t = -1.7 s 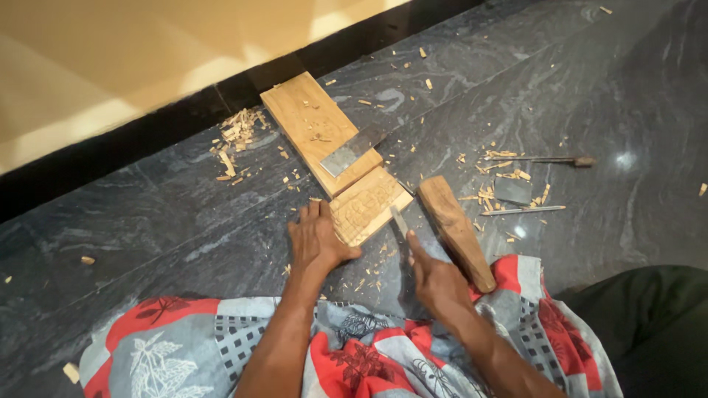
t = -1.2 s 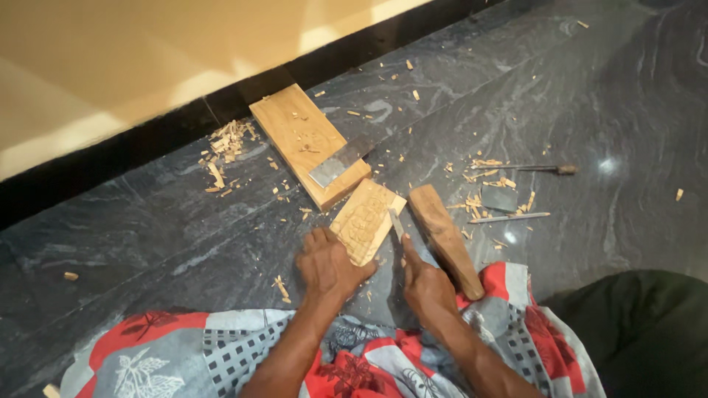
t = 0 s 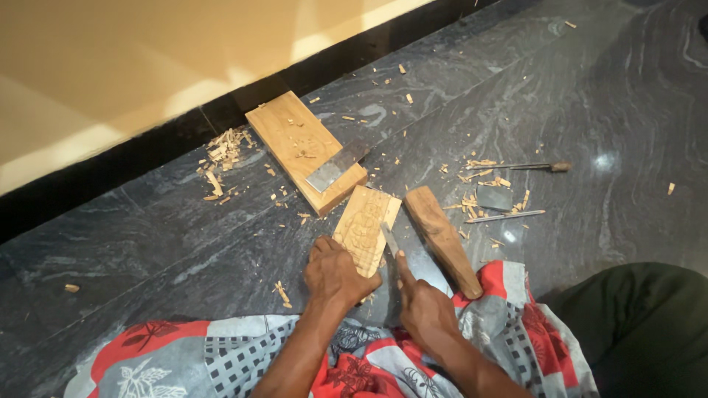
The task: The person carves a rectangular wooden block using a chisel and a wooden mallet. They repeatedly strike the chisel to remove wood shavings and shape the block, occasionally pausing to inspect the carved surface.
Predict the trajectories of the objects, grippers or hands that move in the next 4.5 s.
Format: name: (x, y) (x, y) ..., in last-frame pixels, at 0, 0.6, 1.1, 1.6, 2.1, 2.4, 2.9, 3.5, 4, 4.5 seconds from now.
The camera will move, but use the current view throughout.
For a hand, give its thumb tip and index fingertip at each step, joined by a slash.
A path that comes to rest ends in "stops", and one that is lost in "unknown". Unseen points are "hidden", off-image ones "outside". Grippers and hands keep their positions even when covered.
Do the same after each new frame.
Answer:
flat chisel with orange wooden handle: (398, 254) (391, 244) (398, 230) (399, 236) (404, 230) (404, 247) (403, 231) (399, 238) (402, 245) (403, 228)
left hand: (375, 275)/(332, 246) (379, 277)/(339, 252) (381, 280)/(338, 252) (370, 282)/(328, 244) (372, 280)/(331, 243) (377, 280)/(332, 247) (377, 281)/(334, 250) (377, 281)/(332, 249) (380, 286)/(331, 255) (382, 286)/(333, 260)
right hand: (404, 287)/(403, 254) (391, 271)/(396, 237) (397, 262)/(400, 231) (398, 258)/(397, 227) (401, 250)/(403, 221) (404, 278)/(408, 245) (401, 269)/(405, 241) (399, 252)/(404, 222) (401, 276)/(406, 246) (399, 254)/(406, 228)

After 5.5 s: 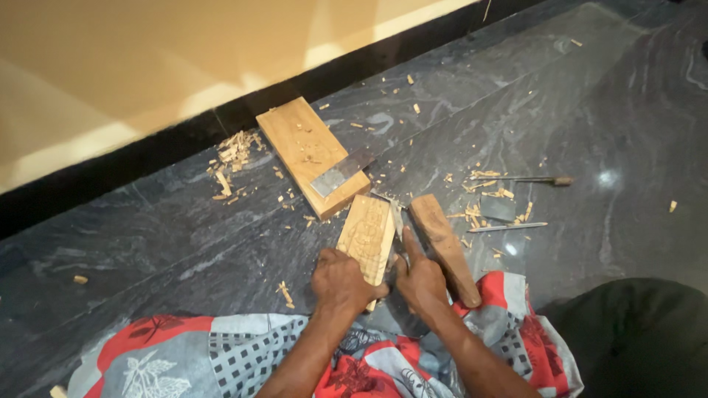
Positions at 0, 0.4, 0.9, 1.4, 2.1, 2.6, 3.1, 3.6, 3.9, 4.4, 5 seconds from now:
small carved wooden block: (365, 241) (367, 240) (367, 240) (366, 242) (366, 243) (365, 242) (338, 240) (352, 256) (310, 233) (375, 246) (154, 310)
flat chisel with orange wooden handle: (403, 238) (400, 242) (398, 238) (400, 241) (402, 243) (405, 245) (423, 245) (432, 243) (434, 242) (465, 231) (456, 234)
left hand: (382, 292)/(342, 265) (380, 290)/(343, 264) (382, 293)/(340, 265) (381, 293)/(340, 266) (382, 290)/(337, 263) (383, 299)/(318, 242) (306, 232)/(350, 242) (338, 293)/(312, 227) (291, 271)/(277, 218) (377, 285)/(366, 230) (140, 340)/(143, 274)
right hand: (399, 261)/(408, 230) (394, 261)/(407, 228) (394, 262)/(406, 229) (395, 263)/(409, 230) (395, 263)/(411, 232) (397, 262)/(414, 232) (406, 249)/(424, 223) (417, 248)/(430, 220) (420, 244)/(430, 220) (452, 227)/(459, 218) (441, 228)/(443, 226)

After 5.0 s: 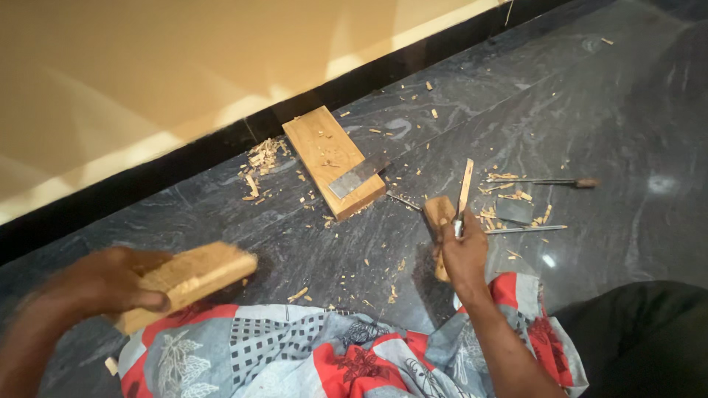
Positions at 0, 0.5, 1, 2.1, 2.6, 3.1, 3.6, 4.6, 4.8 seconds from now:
small carved wooden block: (183, 283) (367, 249) (200, 291) (349, 231) (346, 223) (348, 224) (347, 223) (319, 210) (320, 210)
flat chisel with orange wooden handle: (458, 223) (471, 221) (469, 219) (465, 188) (452, 211) (445, 218) (447, 222) stops
left hand: (170, 305)/(175, 253) (360, 279)/(360, 231) (186, 315)/(198, 268) (336, 267)/(312, 210) (322, 245)/(321, 199) (332, 260)/(322, 206) (332, 234)/(324, 205) (297, 226)/(294, 192) (305, 228)/(290, 190)
right hand: (443, 218)/(446, 216) (457, 215)/(456, 215) (455, 216)/(455, 215) (454, 199)/(457, 181) (443, 217)/(449, 197) (433, 223)/(440, 204) (437, 228)/(446, 207) (443, 234)/(450, 208) (445, 234)/(452, 208)

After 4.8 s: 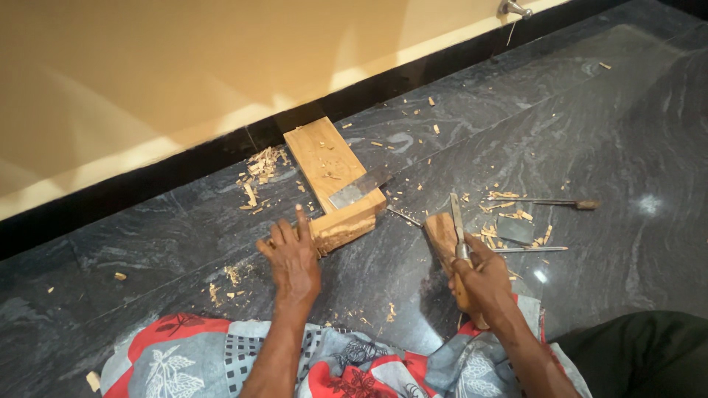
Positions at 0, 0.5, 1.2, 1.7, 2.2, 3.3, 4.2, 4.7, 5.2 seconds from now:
small carved wooden block: (326, 232) (327, 249) stops
flat chisel with orange wooden handle: (461, 251) (452, 270) (363, 239) (378, 178) (387, 183) (395, 177) (400, 176) (365, 178) (397, 179)
club-shaped wooden mallet: (451, 260) (451, 260) (451, 260) (450, 276) (469, 256) (495, 87) (456, 138) (508, 184) (528, 156)
left hand: (309, 249)/(296, 210) (415, 317)/(400, 243) (385, 232)/(373, 220) (408, 151)/(398, 150) (421, 168)/(408, 163) (422, 170)/(414, 163) (426, 174)/(416, 162) (394, 159)/(381, 154) (427, 174)/(415, 159)
right hand: (455, 262)/(462, 234) (462, 251)/(438, 250) (442, 269)/(438, 263) (449, 295)/(468, 273) (461, 274)/(462, 265) (474, 163)/(506, 93) (471, 184)/(489, 121) (496, 223)/(539, 171) (501, 206)/(558, 150)

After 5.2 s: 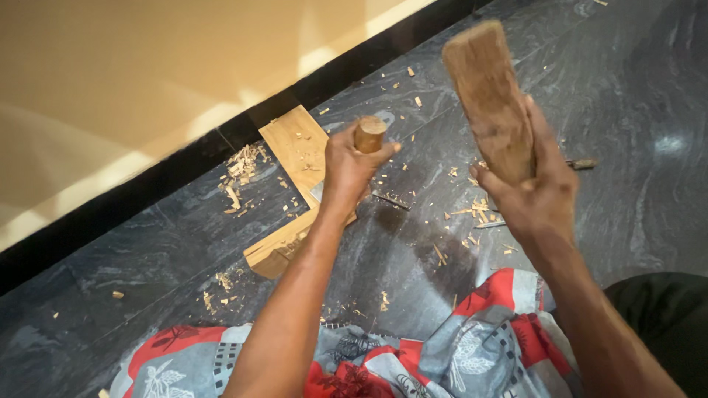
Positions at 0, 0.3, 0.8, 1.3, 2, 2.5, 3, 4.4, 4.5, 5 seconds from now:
flat chisel with orange wooden handle: (366, 158) (373, 161) (325, 149) (347, 163) (359, 163) (361, 161) (371, 163) (356, 156) (331, 167) (335, 172)
club-shaped wooden mallet: (496, 113) (437, 106) (500, 124) (493, 110) (425, 93) (455, 89) (418, 118) (458, 119) (462, 112) (460, 81)
left hand: (396, 148)/(382, 133) (400, 152)/(387, 139) (348, 127)/(334, 123) (382, 147)/(365, 140) (391, 146)/(375, 131) (396, 145)/(381, 132) (403, 153)/(392, 137) (390, 147)/(374, 130) (359, 148)/(343, 138) (367, 156)/(352, 150)
right hand: (474, 173)/(528, 100) (449, 165)/(470, 85) (478, 175)/(529, 113) (471, 173)/(530, 96) (447, 157)/(465, 71) (457, 158)/(500, 70) (446, 165)/(454, 90) (456, 176)/(492, 100) (461, 174)/(502, 100) (449, 155)/(509, 66)

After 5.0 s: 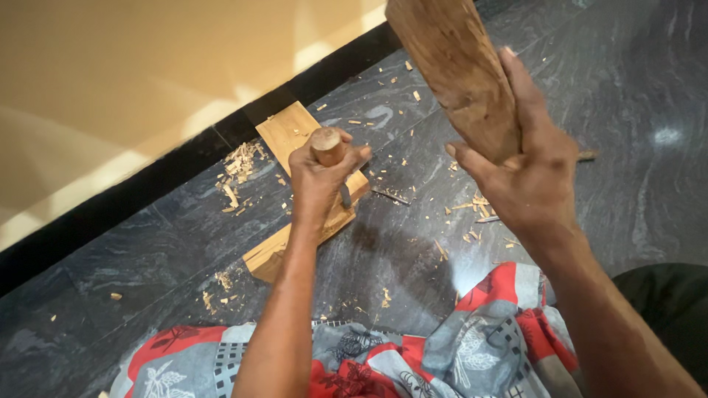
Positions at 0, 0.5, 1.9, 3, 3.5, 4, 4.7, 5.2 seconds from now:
small carved wooden block: (298, 243) (298, 243) (310, 258) (289, 299) stops
flat chisel with orange wooden handle: (334, 168) (346, 168) (483, 257) (335, 244) (284, 246) (304, 248) (342, 253) (352, 254)
club-shaped wooden mallet: (459, 72) (398, 124) (457, 247) (457, 247) (453, 239) (455, 236) (490, 153) (480, 164)
left hand: (366, 151)/(351, 145) (381, 161)/(365, 151) (356, 242)/(326, 226) (373, 239)/(350, 186) (300, 214)/(281, 195) (330, 227)/(315, 218) (374, 243)/(357, 231) (382, 251)/(363, 248)
right hand: (449, 148)/(509, 56) (427, 181)/(437, 105) (470, 238)/(455, 238) (406, 221)/(390, 217) (450, 266)/(470, 235) (453, 258)/(453, 251) (458, 225)/(501, 196) (442, 248)/(465, 242)

